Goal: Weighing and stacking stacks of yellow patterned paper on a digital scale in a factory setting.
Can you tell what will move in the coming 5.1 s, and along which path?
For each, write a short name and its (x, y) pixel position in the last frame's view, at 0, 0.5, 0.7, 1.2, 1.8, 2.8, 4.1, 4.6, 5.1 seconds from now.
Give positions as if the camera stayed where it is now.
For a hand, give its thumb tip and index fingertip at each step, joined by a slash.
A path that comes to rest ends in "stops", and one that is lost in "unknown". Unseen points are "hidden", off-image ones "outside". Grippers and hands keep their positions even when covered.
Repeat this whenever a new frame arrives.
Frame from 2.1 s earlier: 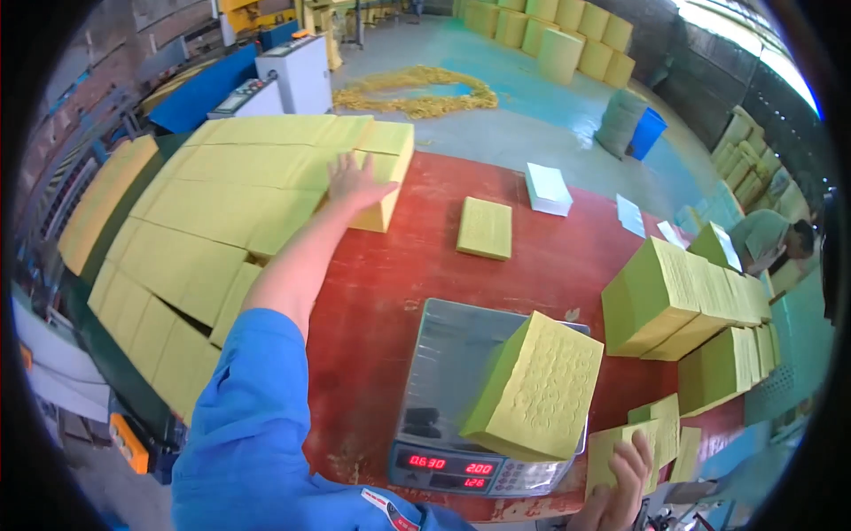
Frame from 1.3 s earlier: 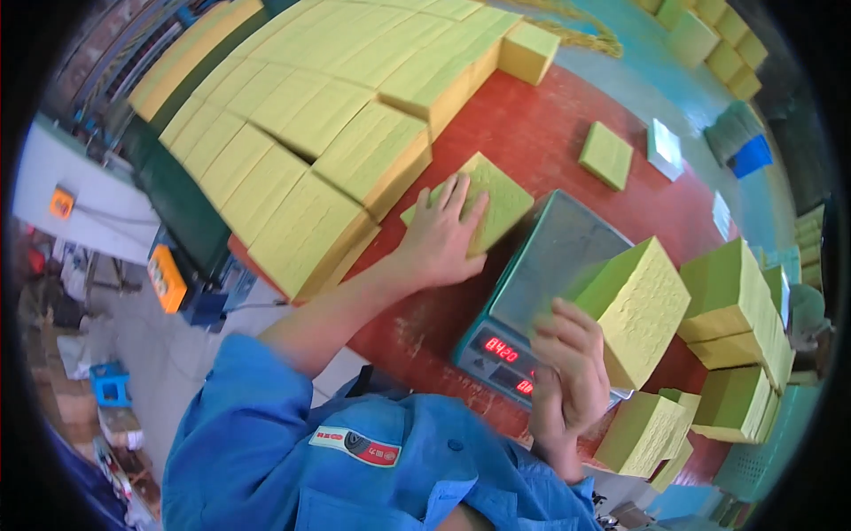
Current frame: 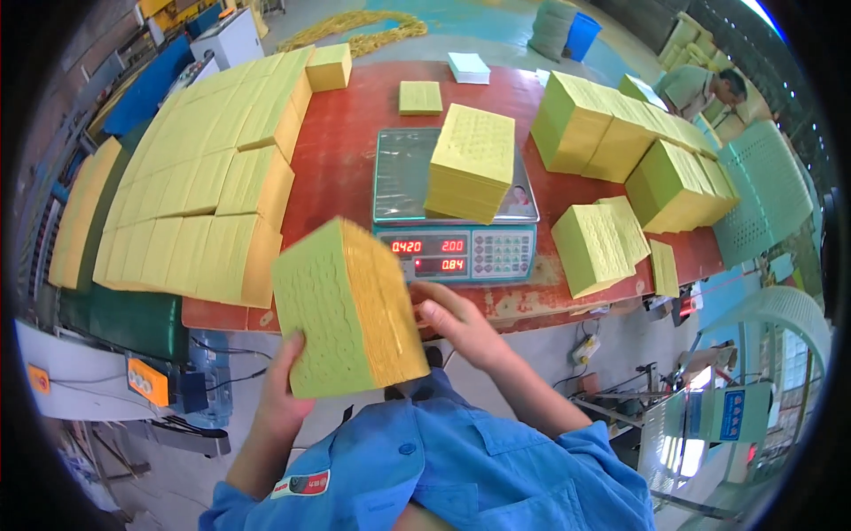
yellow embossed paper stack: (346, 309) (391, 197) (423, 130) (472, 112) (470, 118) (468, 102) stops
left hand: (306, 348)/(315, 318) (291, 188)/(323, 178) (346, 113)/(372, 115) (461, 75)/(463, 91) (453, 87)/(454, 99) (377, 119)/(389, 126) (336, 119)/(327, 129) (343, 72)/(333, 71) (342, 51)/(330, 40)
right hand: (419, 311)/(409, 289) (461, 224)/(439, 194) (486, 164)/(465, 153) (515, 139)/(501, 136) (516, 146)/(506, 144) (545, 136)/(518, 124) (628, 181)/(580, 143) (499, 174)/(454, 179) unknown

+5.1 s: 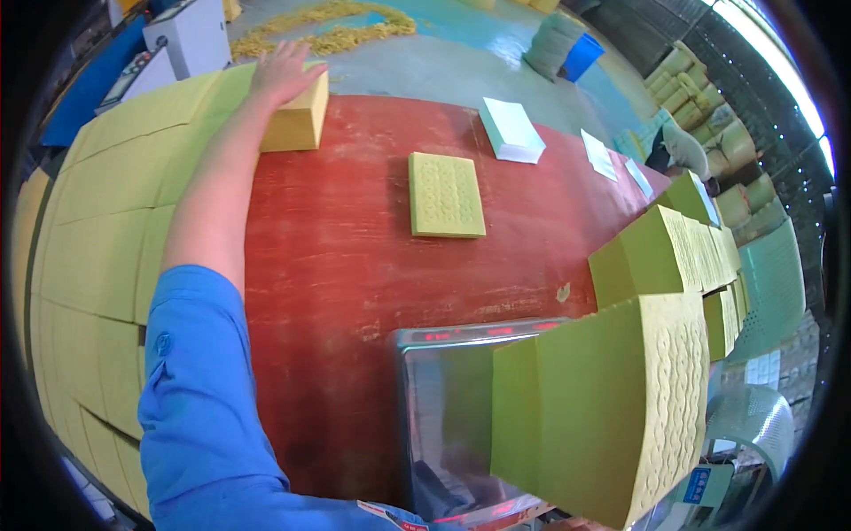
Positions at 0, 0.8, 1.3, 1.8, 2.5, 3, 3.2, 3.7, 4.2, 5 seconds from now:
yellow embossed paper stack: (295, 112) (328, 277) (333, 488) (348, 515) outside stops
thin sheaf of yellow paper: hidden hidden hidden hidden outside outside outside outside (739, 385) (663, 361)
left hand: (327, 70)/(309, 47) (377, 267)/(348, 215) (356, 501)/(330, 478) outside outside outside outside outside (744, 385)/(706, 372) (620, 314)/(594, 333)

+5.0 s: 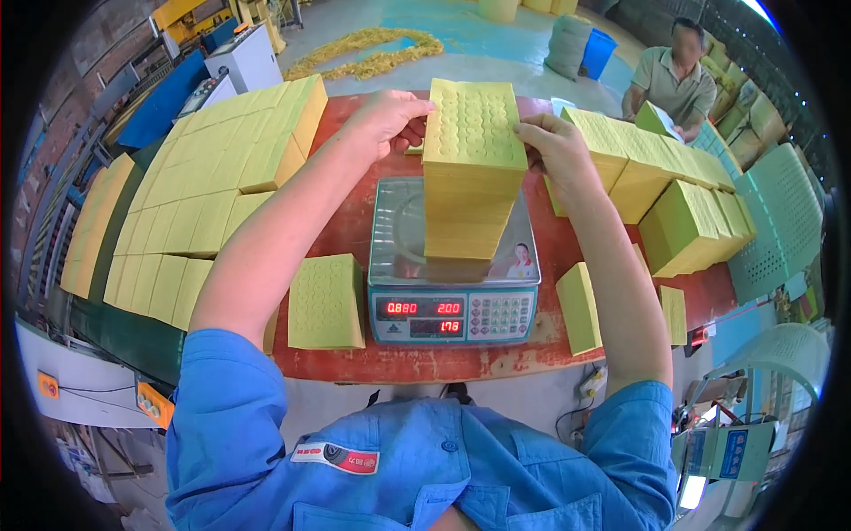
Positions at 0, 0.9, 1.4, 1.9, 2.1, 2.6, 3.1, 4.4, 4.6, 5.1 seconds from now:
yellow embossed paper stack: (464, 234) (464, 234) (464, 234) (464, 234) (464, 234) (464, 234) (464, 234) (444, 233) (473, 257) (476, 270)
yellow embossed paper stack: (472, 182) (472, 182) (474, 181) (472, 179) (472, 179) (472, 179) (472, 179) (433, 182) (454, 225) (464, 236)
thin sheaf of yellow paper: (475, 123) (477, 124) (474, 125) (475, 129) (475, 129) (475, 129) (475, 129) (418, 137) (428, 191) (444, 197)
left hand: (433, 105)/(428, 118) (360, 181)/(367, 163) (445, 173)/(426, 144) (289, 239)/(285, 219) (250, 268)/(249, 249) (242, 304)/(242, 283) (294, 248)/(307, 235) (435, 125)/(436, 144) (443, 163)/(443, 183) (456, 172)/(460, 197)
right hand: (517, 127)/(514, 129) (571, 191)/(559, 172) (529, 168)/(527, 141) (601, 255)/(592, 228) (605, 283)/(596, 254) (580, 310)/(569, 279) (552, 295)/(537, 271) (492, 166)/(480, 163) (509, 232)/(507, 215) (498, 301)/(478, 293)

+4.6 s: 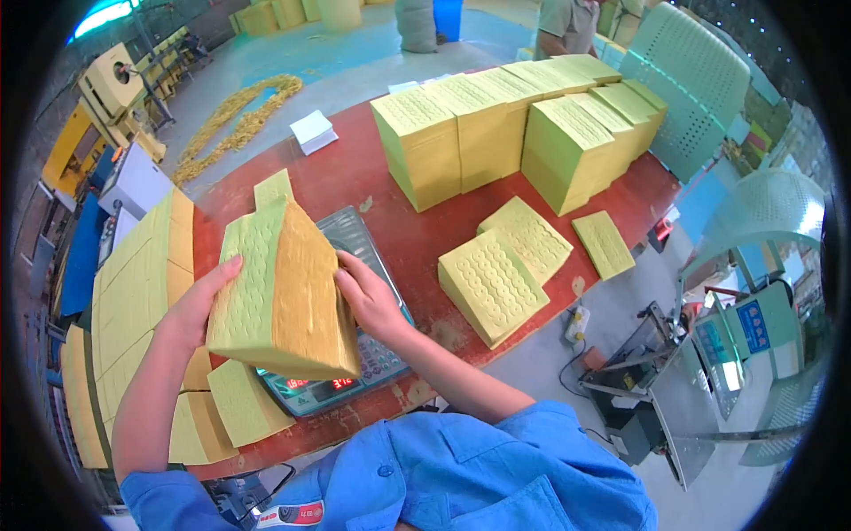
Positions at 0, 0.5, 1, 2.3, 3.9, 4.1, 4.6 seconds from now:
yellow embossed paper stack: (326, 312) (336, 321) (351, 183) (384, 203) (385, 185) stops
yellow embossed paper stack: (282, 299) (296, 304) (267, 185) (372, 171) (371, 146) stops
thin sheaf of yellow paper: (246, 281) (260, 280) (230, 191) (359, 137) (359, 125) stops
left hand: (235, 256)/(260, 263) (246, 259)/(277, 269) (220, 180)/(249, 175) (343, 142)/(354, 162) (267, 171)/(289, 172) (334, 197)/(333, 189) (334, 226)/(309, 215)
right hand: (343, 273)/(342, 253) (373, 338)/(356, 337) (383, 177)/(379, 171) (411, 187)/(405, 194) (559, 235)/(550, 227) (644, 229)/(634, 223) (675, 174)/(666, 166)

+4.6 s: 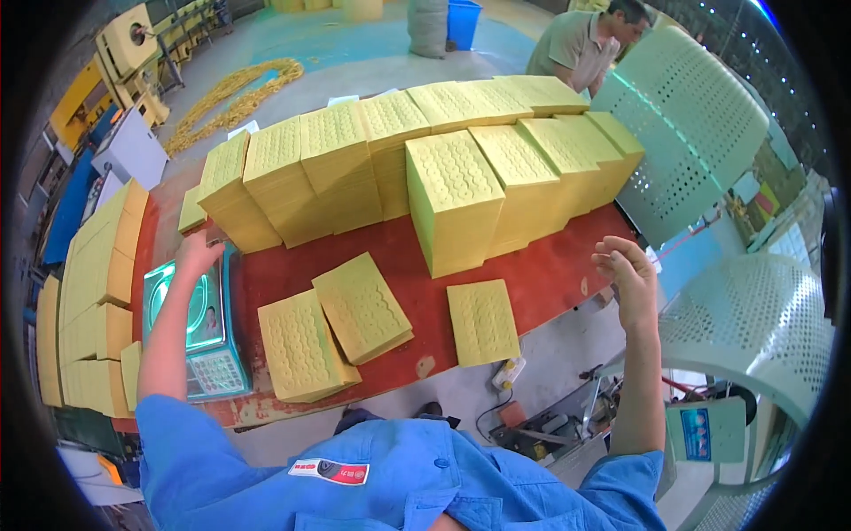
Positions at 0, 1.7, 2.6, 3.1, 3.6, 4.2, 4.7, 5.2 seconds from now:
yellow embossed paper stack: (230, 186) (230, 186) (230, 186) (217, 194) (192, 212) (195, 204) (241, 166) (241, 166)
thin sheaf of yellow paper: (225, 163) (225, 163) (225, 163) (217, 187) (193, 204) (196, 196) (242, 149) (242, 149)
flat yellow paper pad: (483, 323) (429, 333) (422, 335) stops
row of tall yellow paper stacks: (439, 113) (439, 113) (439, 113) (451, 128) (452, 132) (453, 119) (451, 111) (451, 111)
left hand: (221, 249)/(207, 233) (460, 373)/(471, 337) (156, 210)/(173, 220) (191, 228)/(208, 229) (179, 266)/(184, 260) (170, 254)/(180, 251) (203, 235)/(207, 242) (342, 243)/(316, 258)
right hand: (615, 255)/(606, 241) (668, 82)/(654, 54) (573, 94)/(566, 103) (581, 111)/(578, 120) (575, 110)/(572, 120) (573, 105)/(567, 113) (576, 93)/(574, 98) (532, 110)/(542, 116)

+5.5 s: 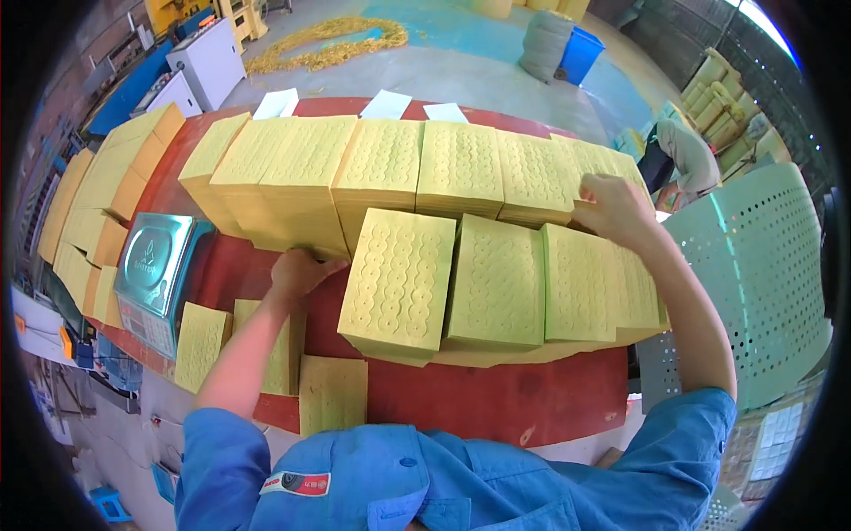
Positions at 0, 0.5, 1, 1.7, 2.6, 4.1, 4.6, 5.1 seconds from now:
row of tall yellow paper stacks: (460, 173) (465, 174) (462, 167) (460, 165) (490, 174) (477, 140) (477, 125) (467, 117)
left hand: (342, 264)/(313, 264) (345, 250)/(280, 228) (359, 244)/(286, 229) (342, 226)/(298, 209) (352, 233)/(294, 222) (392, 184)/(334, 165) (403, 161)/(346, 146) (407, 159)/(355, 140)
right hand: (584, 215)/(590, 197) (571, 231)/(571, 166) (564, 230)/(560, 164) (563, 221)/(558, 157) (649, 186)/(652, 189) (598, 193)/(619, 148) (591, 163)/(607, 123) (600, 158)/(613, 120)

